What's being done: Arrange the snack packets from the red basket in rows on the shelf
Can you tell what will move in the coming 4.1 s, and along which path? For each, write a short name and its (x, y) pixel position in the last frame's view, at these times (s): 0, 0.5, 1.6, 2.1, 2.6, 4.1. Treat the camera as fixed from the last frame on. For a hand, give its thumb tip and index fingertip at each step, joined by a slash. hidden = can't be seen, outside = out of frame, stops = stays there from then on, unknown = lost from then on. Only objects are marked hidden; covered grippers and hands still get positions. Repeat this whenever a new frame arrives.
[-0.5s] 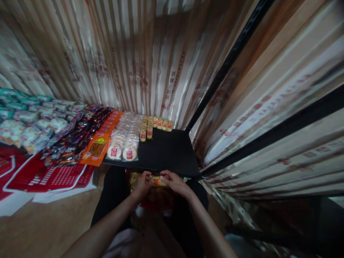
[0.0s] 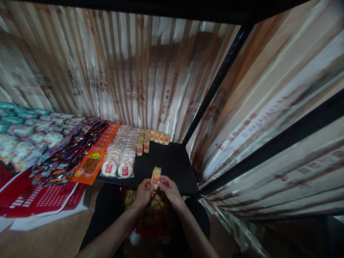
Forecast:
small yellow snack packet with red label: (156, 177) (159, 157) (153, 139) stops
left hand: (154, 184)/(154, 182) (155, 165)/(156, 160) (156, 144)/(155, 142) (156, 144)/(155, 143) (158, 151)/(159, 150) (155, 207)/(155, 211)
right hand: (158, 181)/(157, 178) (160, 159)/(160, 159) (155, 142)/(155, 141) (156, 146)/(153, 142) (159, 154)/(155, 150) (156, 212)/(151, 210)

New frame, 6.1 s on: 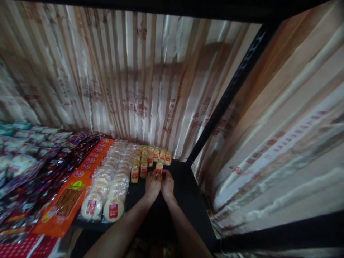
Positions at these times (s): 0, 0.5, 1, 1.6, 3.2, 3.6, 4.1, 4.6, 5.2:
small yellow snack packet with red label: (159, 169) (157, 160) stops
small yellow snack packet with red label: hidden hidden hidden hidden hidden (149, 252) (154, 237) (155, 223) (158, 187)
left hand: (158, 175)/(158, 171) (158, 167)/(159, 164) (158, 169)/(160, 164) (159, 177)/(160, 173) (129, 257)/(134, 251) outside/(140, 252) (146, 257)/(143, 245) (147, 228)/(151, 216) (152, 196)/(153, 183)
right hand: (162, 175)/(161, 174) (161, 167)/(160, 164) (159, 168)/(157, 166) (161, 178)/(157, 173) unknown

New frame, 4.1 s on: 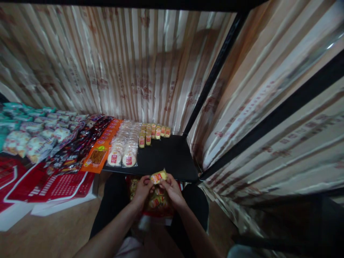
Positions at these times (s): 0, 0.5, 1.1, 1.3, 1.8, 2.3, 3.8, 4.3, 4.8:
small yellow snack packet with red label: (158, 177) (159, 170) (161, 151) (159, 142) (155, 137) stops
left hand: (154, 181)/(151, 177) (153, 167)/(156, 162) (156, 151)/(156, 145) (158, 149)/(159, 144) (157, 141)/(156, 139) (156, 141)/(156, 139) (157, 192)/(161, 191) (152, 197)/(153, 193) (151, 193)/(152, 195)
right hand: (160, 179)/(161, 175) (163, 173)/(162, 165) (162, 151)/(161, 150) (160, 143)/(160, 143) (158, 138)/(157, 138) (158, 142)/(156, 138) (160, 193)/(155, 187) unknown

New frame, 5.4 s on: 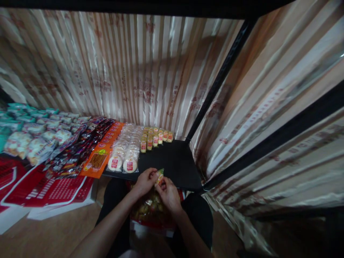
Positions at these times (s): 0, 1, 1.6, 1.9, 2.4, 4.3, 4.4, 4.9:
small yellow snack packet with red label: (160, 177) (158, 153) (156, 145) stops
small yellow snack packet with red label: hidden hidden hidden hidden hidden (151, 190) (153, 193) (160, 201)
left hand: (157, 174)/(157, 171) (156, 155)/(156, 153) (155, 151)/(157, 149) (155, 151)/(157, 149) (155, 153)/(158, 151) (149, 196)/(150, 190) (149, 197)/(150, 190) (154, 199)/(154, 194)
right hand: (158, 184)/(159, 182) (158, 156)/(159, 154) (158, 149)/(158, 149) (158, 150)/(156, 150) (158, 151)/(156, 152) (155, 196)/(150, 194) (156, 197)/(151, 197) (163, 198)/(159, 197)

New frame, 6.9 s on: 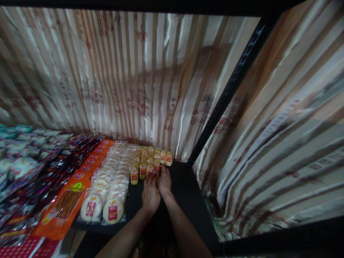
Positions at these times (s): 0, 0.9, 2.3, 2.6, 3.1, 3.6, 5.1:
small yellow snack packet with red label: hidden hidden outside outside (143, 243) (144, 192) (141, 179)
left hand: (154, 188)/(156, 177) (148, 231)/(155, 223) unknown
right hand: (159, 173)/(159, 167) (157, 216)/(151, 207) outside/(145, 257) outside (144, 251)/(142, 235) (145, 194)/(147, 187) (145, 201)/(142, 191)

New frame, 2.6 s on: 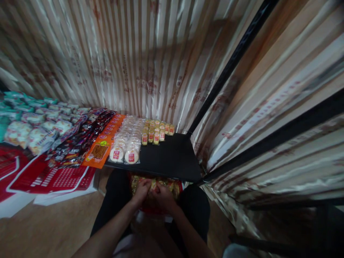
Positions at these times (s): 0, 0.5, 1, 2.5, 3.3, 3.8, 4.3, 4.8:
small yellow snack packet with red label: (154, 185) (154, 172) (154, 148) (151, 141) stops
left hand: (150, 183)/(152, 182) (150, 165)/(151, 163) (151, 153)/(152, 149) (152, 153)/(153, 148) (148, 188)/(150, 187) unknown
right hand: (153, 190)/(153, 189) (155, 174)/(153, 169) (154, 149)/(155, 146) (154, 154)/(152, 149) (150, 187)/(146, 188) unknown

